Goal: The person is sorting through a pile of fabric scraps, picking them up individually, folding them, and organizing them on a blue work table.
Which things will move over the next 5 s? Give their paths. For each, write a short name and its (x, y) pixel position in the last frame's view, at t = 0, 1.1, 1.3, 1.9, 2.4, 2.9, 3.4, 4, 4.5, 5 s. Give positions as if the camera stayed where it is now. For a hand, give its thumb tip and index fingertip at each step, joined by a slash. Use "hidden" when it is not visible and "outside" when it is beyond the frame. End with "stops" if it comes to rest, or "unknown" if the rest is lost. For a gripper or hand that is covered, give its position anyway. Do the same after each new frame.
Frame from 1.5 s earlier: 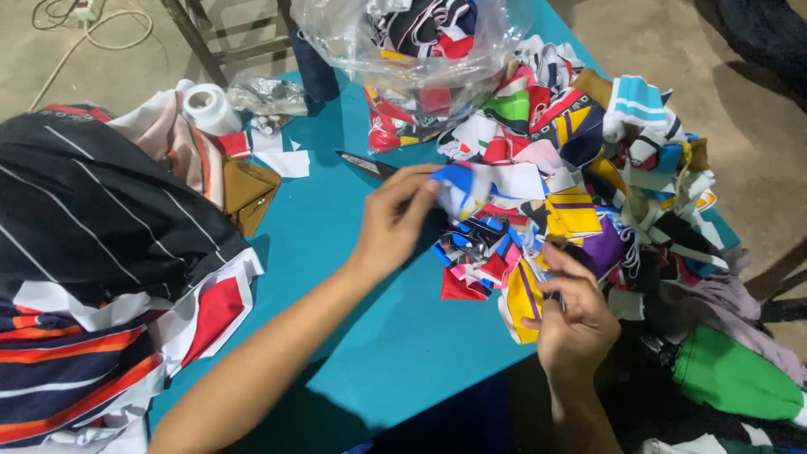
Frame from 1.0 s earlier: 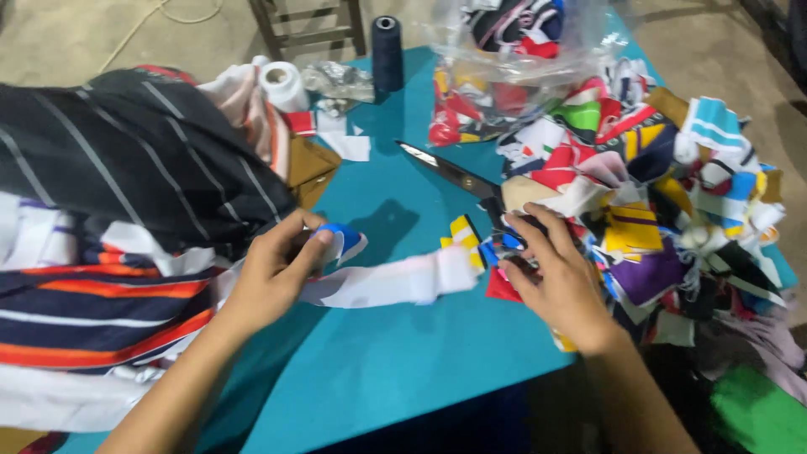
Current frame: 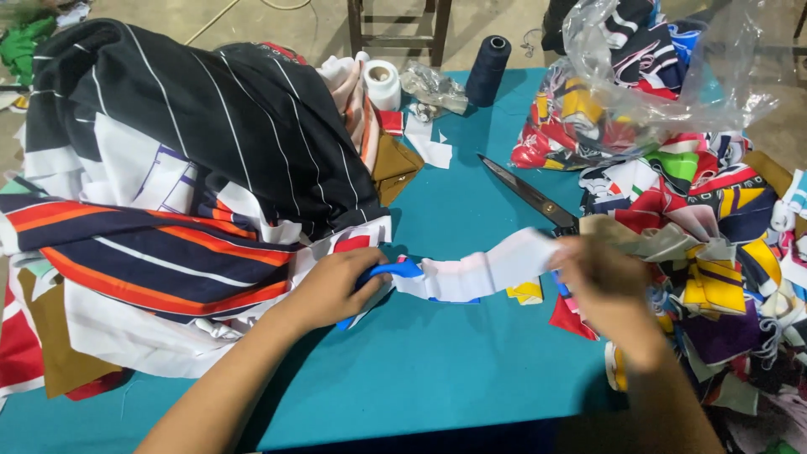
blue, pink and white fabric strip: (448, 277) (428, 305) (427, 296) (403, 299) (421, 271) (416, 271) (418, 274) (403, 276) stops
yellow and white striped fabric scrap: (526, 291) (520, 271) (550, 256) (688, 184) stops
left hand: (383, 280)/(385, 274) (408, 312)/(412, 281) (395, 297)/(402, 278) (385, 261)/(389, 250) (380, 266)/(373, 257) (373, 254)/(373, 247) (377, 272)/(385, 274) (363, 276)/(386, 274) (361, 274)/(388, 269) (358, 280)/(389, 273)
right hand: (560, 260)/(556, 259) (519, 291)/(519, 263) (564, 256)/(571, 244) (403, 328)/(397, 301) (455, 257)/(456, 252) (428, 241)/(442, 243) (425, 249)/(420, 242) (417, 254)/(408, 255) (419, 258)/(408, 260) (431, 258)/(405, 260)

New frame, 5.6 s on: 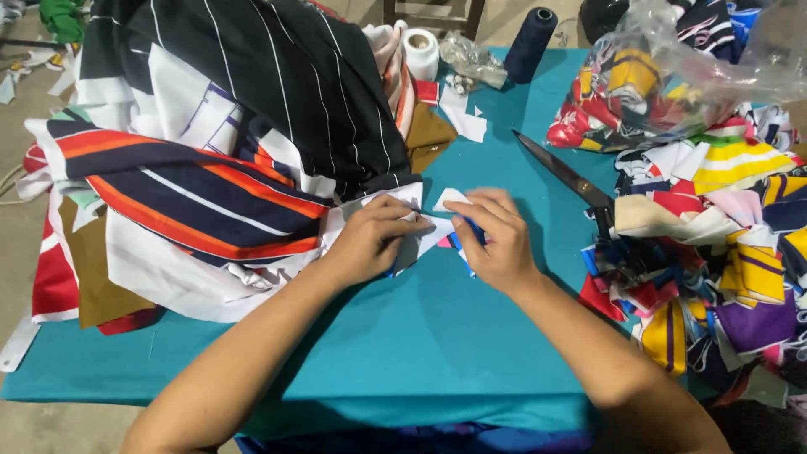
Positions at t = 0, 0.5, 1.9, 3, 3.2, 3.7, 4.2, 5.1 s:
right hand: (459, 212)/(443, 205) (458, 226)/(451, 219) (457, 215)/(447, 217) (452, 222)/(447, 222) (450, 224)/(443, 225) (452, 222)/(446, 221) (453, 224)/(448, 223) (450, 224)/(441, 226)

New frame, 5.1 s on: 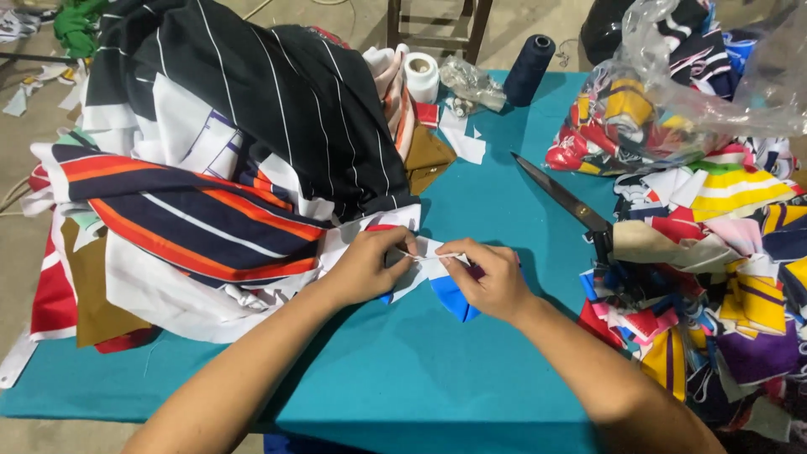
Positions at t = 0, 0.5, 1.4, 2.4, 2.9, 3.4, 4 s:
blue, pink and white fabric strip: (434, 272) (436, 273) (436, 277) (438, 279) (437, 285) (440, 287) (443, 285)
left hand: (414, 260)/(417, 253) (409, 254)/(411, 247) (426, 241)/(424, 236) (423, 255)/(429, 248) (416, 254)/(422, 254) stops
right hand: (447, 252)/(437, 254) (447, 253)/(437, 254) (436, 259)/(431, 252) (431, 256)/(441, 261) (421, 264)/(427, 265) (423, 259)/(432, 265) (428, 257)/(438, 266)

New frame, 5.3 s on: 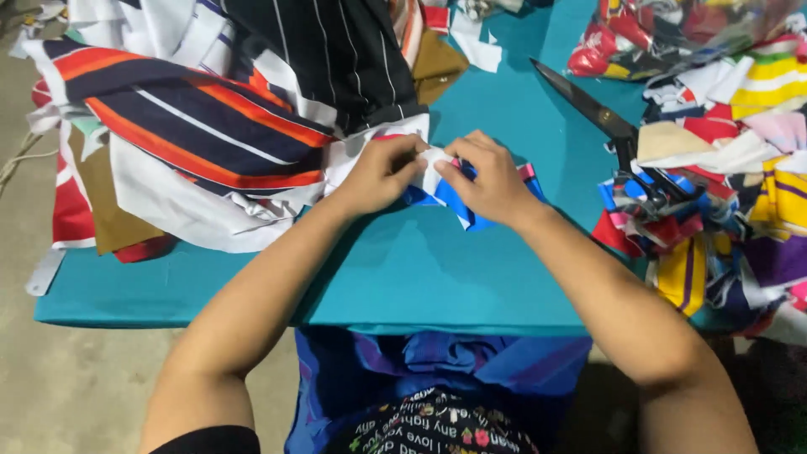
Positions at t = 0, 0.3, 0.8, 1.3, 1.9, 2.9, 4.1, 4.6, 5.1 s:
blue, pink and white fabric strip: (444, 189) (453, 187) (489, 184) (445, 140) (466, 167) stops
left hand: (422, 166)/(428, 162) (425, 155)/(430, 155) (460, 167)/(471, 171) (374, 82)/(386, 86) (404, 125)/(412, 128) stops
right hand: (435, 164)/(447, 169) (440, 157)/(446, 160) (470, 192)/(479, 121) (485, 166)/(488, 169) (500, 138)/(495, 148) (500, 142)/(493, 145) (501, 148)/(497, 154) (496, 165)/(489, 169) (506, 156)/(497, 165)

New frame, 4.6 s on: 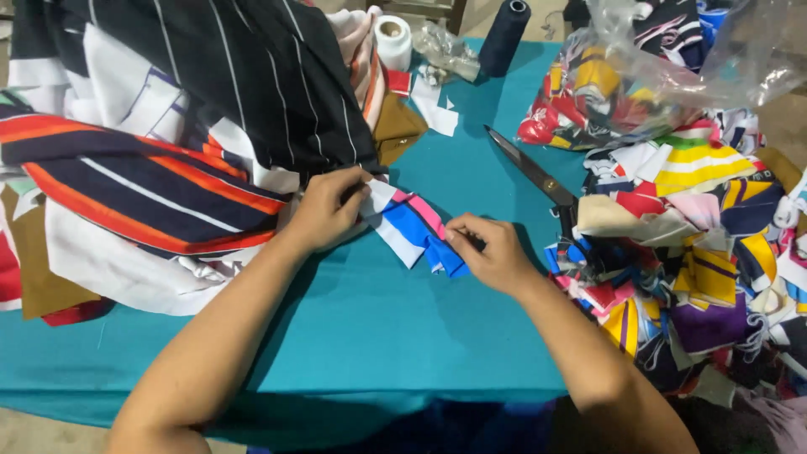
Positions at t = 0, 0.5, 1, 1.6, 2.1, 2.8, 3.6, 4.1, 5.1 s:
blue, pink and white fabric strip: (414, 227) (416, 231) (416, 223) (415, 234) (420, 240) (422, 243) (450, 258) (432, 266) (357, 196)
left hand: (366, 187)/(372, 191) (361, 191)/(371, 195) (364, 186)/(369, 184) (365, 196)/(374, 198) (359, 211)/(367, 212) (351, 204)/(352, 212) (345, 195)/(332, 211) (370, 228)/(376, 226) (164, 108)/(175, 124)
right hand: (448, 232)/(442, 236) (458, 224)/(450, 233) (449, 219)/(445, 225) (457, 215)/(450, 225) (460, 216)/(457, 220) (465, 236)/(463, 239) (605, 242)/(625, 201) (474, 251)/(469, 199) (519, 285)/(532, 287)

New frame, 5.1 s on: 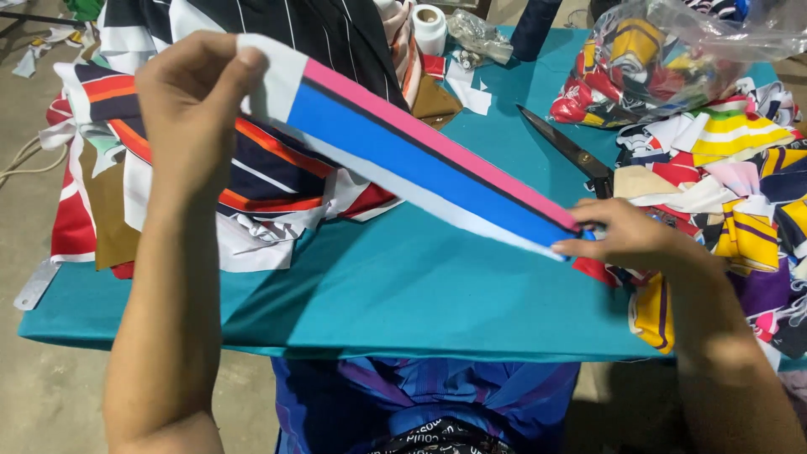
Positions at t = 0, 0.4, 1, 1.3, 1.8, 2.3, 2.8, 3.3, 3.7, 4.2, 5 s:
blue, pink and white fabric strip: (410, 151) (462, 197) (492, 218) (499, 223) (497, 222) (503, 221) (471, 225) (496, 222) (494, 221) (493, 225) (504, 223)
left hand: (260, 49)/(265, 67) (294, 158)/(295, 157) (350, 186)/(348, 192) (353, 215)/(348, 210) (352, 218)/(351, 204) (357, 227)/(354, 210) (350, 224)/(340, 210) (351, 232)/(343, 238) (342, 235)/(339, 239) (356, 235)/(347, 218) (504, 257)/(518, 222)
right hand: (557, 250)/(570, 253) (623, 217)/(609, 211) (634, 220)/(633, 197) (643, 209)/(645, 184) (641, 200)/(649, 174) (638, 181)/(643, 155) (567, 184)/(572, 143) (621, 186)/(630, 151) (630, 196)/(639, 170) (625, 198)/(631, 177) (608, 193)/(615, 162)

